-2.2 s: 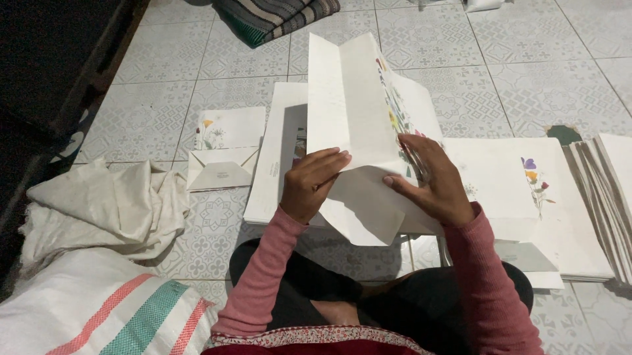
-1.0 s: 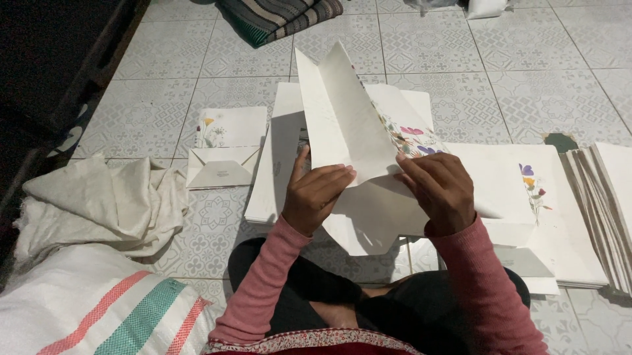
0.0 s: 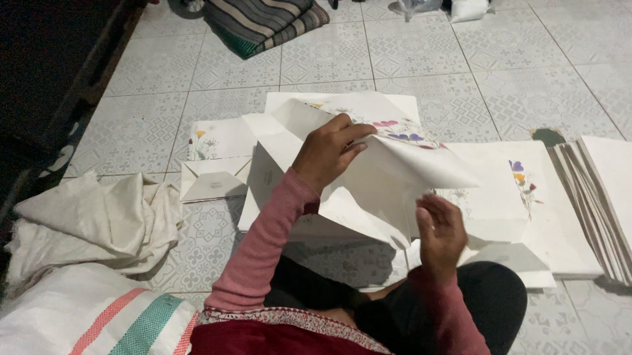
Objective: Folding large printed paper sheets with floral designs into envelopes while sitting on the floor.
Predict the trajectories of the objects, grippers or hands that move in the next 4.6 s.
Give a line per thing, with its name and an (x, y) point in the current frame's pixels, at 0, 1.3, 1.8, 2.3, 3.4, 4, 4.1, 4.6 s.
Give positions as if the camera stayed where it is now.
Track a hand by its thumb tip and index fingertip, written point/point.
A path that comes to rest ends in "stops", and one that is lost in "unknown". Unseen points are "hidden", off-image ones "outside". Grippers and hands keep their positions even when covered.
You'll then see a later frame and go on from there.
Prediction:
large white floral-printed paper bag: (360, 163) (374, 157) (373, 156) (373, 157) (360, 154) (310, 166) (308, 162) (332, 166)
left hand: (361, 146)/(373, 131) (380, 172)/(380, 166) (387, 170)/(385, 166) (399, 178)/(402, 163) (368, 174)/(367, 169) (268, 218)/(282, 211) (269, 221)/(279, 204) (269, 200)/(268, 180)
right hand: (417, 213)/(430, 198) (426, 180)/(431, 174) (428, 177)/(500, 157) (428, 176)/(439, 174) (433, 174)/(428, 167) (401, 149)/(405, 131) (376, 129)/(381, 127) (389, 148)/(392, 149)

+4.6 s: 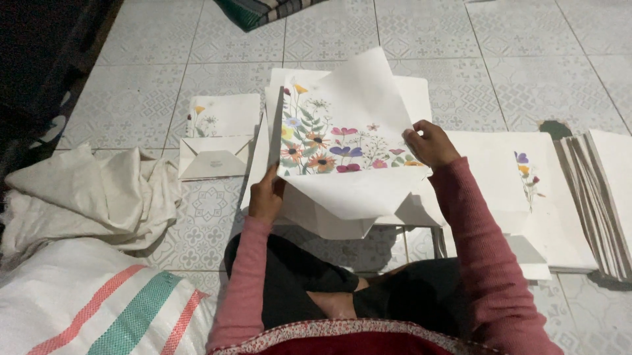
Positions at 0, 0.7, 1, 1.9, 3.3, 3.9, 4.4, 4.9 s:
large white floral-printed paper bag: (346, 150) (331, 141) (344, 144) (338, 145) (341, 145) (346, 145) (346, 147) (345, 151)
left hand: (279, 181)/(279, 160) (278, 179)/(279, 196) (286, 184)/(280, 197) (274, 183)/(279, 170) (292, 148)/(292, 147) (299, 144)/(289, 131) (315, 137)/(314, 120) (282, 168)/(297, 158)
right hand: (405, 134)/(407, 135) (397, 154)/(406, 156) (411, 144)/(421, 157) (403, 153)/(406, 157) (397, 136)/(400, 138) (386, 142)/(394, 109) (354, 142)/(344, 122) (405, 150)/(386, 150)

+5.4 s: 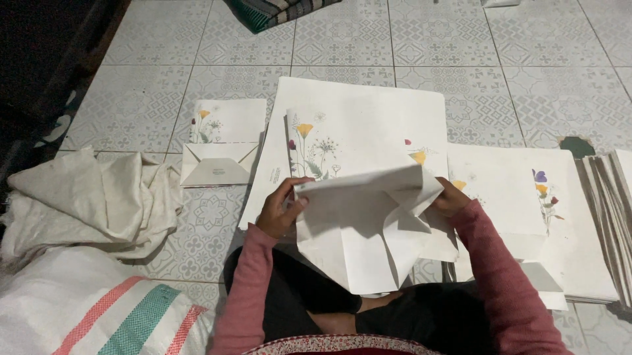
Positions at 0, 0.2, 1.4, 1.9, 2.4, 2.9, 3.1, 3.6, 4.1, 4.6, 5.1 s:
large white floral-printed paper bag: (355, 187) (356, 192) (357, 185) (358, 190) (362, 188) (358, 193) (362, 191) (359, 194) (355, 203) (367, 204) (360, 200)
left hand: (308, 199)/(311, 184) (308, 224)/(310, 208) (305, 197)/(298, 206) (316, 201)/(310, 196) (308, 181)/(305, 194) (307, 196)/(305, 195) (289, 222)/(310, 204) (309, 213)/(309, 193) (303, 222)/(312, 218) (335, 215)/(342, 211) (332, 202)/(337, 202)
right hand: (431, 204)/(415, 189) (412, 212)/(402, 199) (416, 201)/(416, 200) (420, 203)/(410, 179) (425, 180)/(419, 175) (417, 188)/(415, 181) (438, 219)/(419, 187) (442, 198)/(434, 193) (467, 196)/(438, 171) (357, 222)/(363, 223) (352, 197)/(355, 198)

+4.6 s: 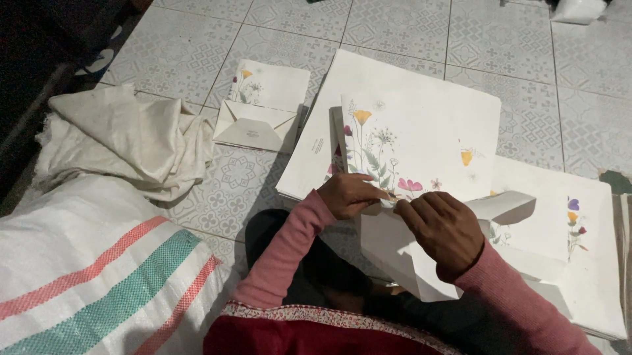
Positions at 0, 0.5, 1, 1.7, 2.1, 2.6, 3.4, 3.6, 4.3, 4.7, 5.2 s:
large white floral-printed paper bag: (415, 192) (408, 187) (403, 186) (403, 189) (401, 196) (404, 183) (402, 154) (402, 155) (401, 159) stops
left hand: (377, 198)/(385, 196) (378, 185)/(383, 185) (384, 179)/(389, 171) (376, 187)/(367, 184) (352, 182)/(339, 191) (347, 162)/(342, 148) (355, 145)/(348, 133) (354, 146)/(346, 130) (384, 172)/(376, 148) (387, 173)/(377, 149) (376, 175)/(368, 150)
right hand: (403, 207)/(408, 210) (402, 182)/(404, 184) (393, 174)/(396, 177) (385, 164)/(385, 153) (469, 193)/(465, 182) (454, 183)/(465, 179) (458, 163)/(469, 163) (457, 166)/(466, 160) (415, 180)/(421, 155) (392, 185)/(400, 160) (435, 194)/(443, 171)

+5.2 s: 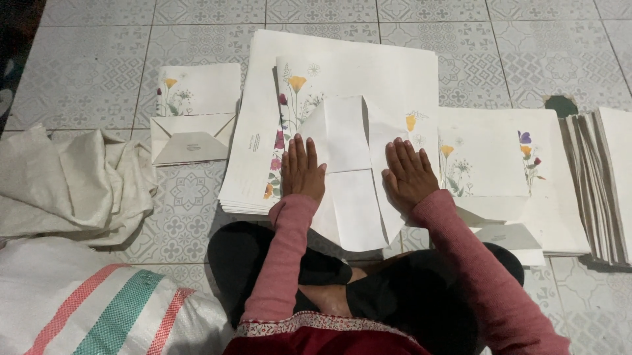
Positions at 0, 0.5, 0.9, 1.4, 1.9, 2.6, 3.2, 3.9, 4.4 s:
left hand: (324, 164)/(310, 140) (336, 139)/(329, 118) (339, 118)/(328, 99) (326, 172)/(311, 148) (328, 169)/(319, 143) (327, 161)/(312, 136) (312, 143)/(303, 115) (304, 147)/(309, 143) (336, 161)/(335, 143)
right hand: (384, 171)/(388, 146) (352, 144)/(357, 117) (350, 115)/(356, 92) (391, 172)/(399, 144) (382, 173)/(380, 146) (332, 161)/(330, 133) (382, 138)/(378, 108) (395, 143)/(378, 136) (350, 175)/(344, 143)

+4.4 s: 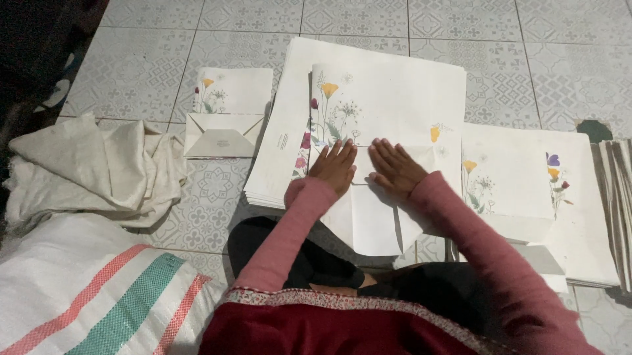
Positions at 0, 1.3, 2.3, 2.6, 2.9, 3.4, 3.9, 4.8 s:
large white floral-printed paper bag: (373, 153) (374, 142) (375, 138) (377, 134) (379, 136) (364, 133) (376, 140) (373, 142)
left hand: (356, 166)/(356, 149) (339, 244)/(355, 199) (325, 205)/(315, 203) (320, 194)/(312, 198) (369, 191)/(372, 166) (351, 189)/(345, 163) (366, 180)/(356, 160) (357, 171)/(341, 150)
right hand: (368, 180)/(365, 149) (415, 216)/(409, 208) (416, 198)/(423, 198) (419, 195)/(426, 194) (420, 195)/(428, 188) (363, 204)/(361, 176) (400, 202)/(396, 175) (361, 178)/(360, 151)

